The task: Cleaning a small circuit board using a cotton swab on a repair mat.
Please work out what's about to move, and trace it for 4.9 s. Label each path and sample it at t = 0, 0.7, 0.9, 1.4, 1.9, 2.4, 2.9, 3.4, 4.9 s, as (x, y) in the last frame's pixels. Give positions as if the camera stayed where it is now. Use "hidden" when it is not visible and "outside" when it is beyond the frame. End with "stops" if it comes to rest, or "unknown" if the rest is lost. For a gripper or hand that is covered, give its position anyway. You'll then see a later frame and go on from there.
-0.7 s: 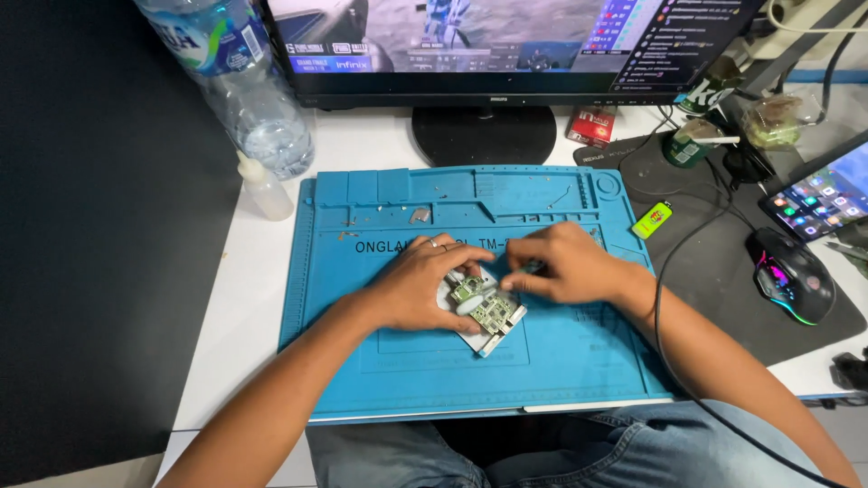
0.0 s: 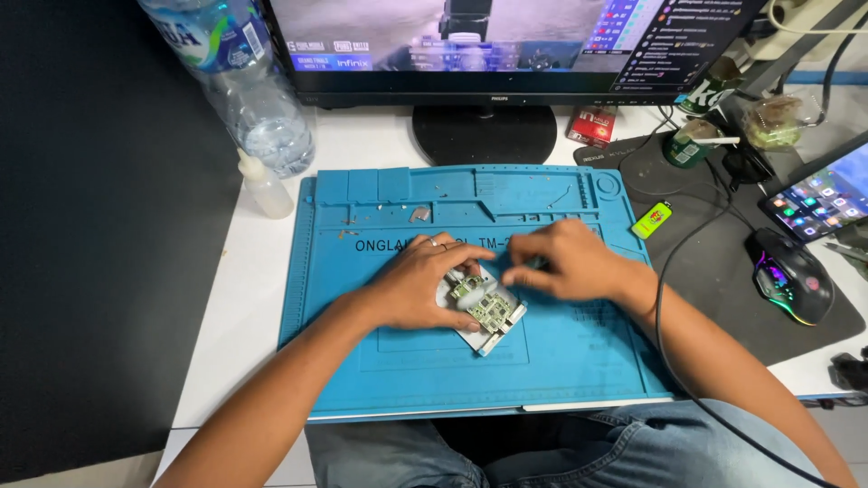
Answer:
small pale blue-white cleaning brush: (484, 291) (482, 289) (491, 270) (483, 294) (491, 268) (487, 288) (491, 280) (494, 265) (496, 286)

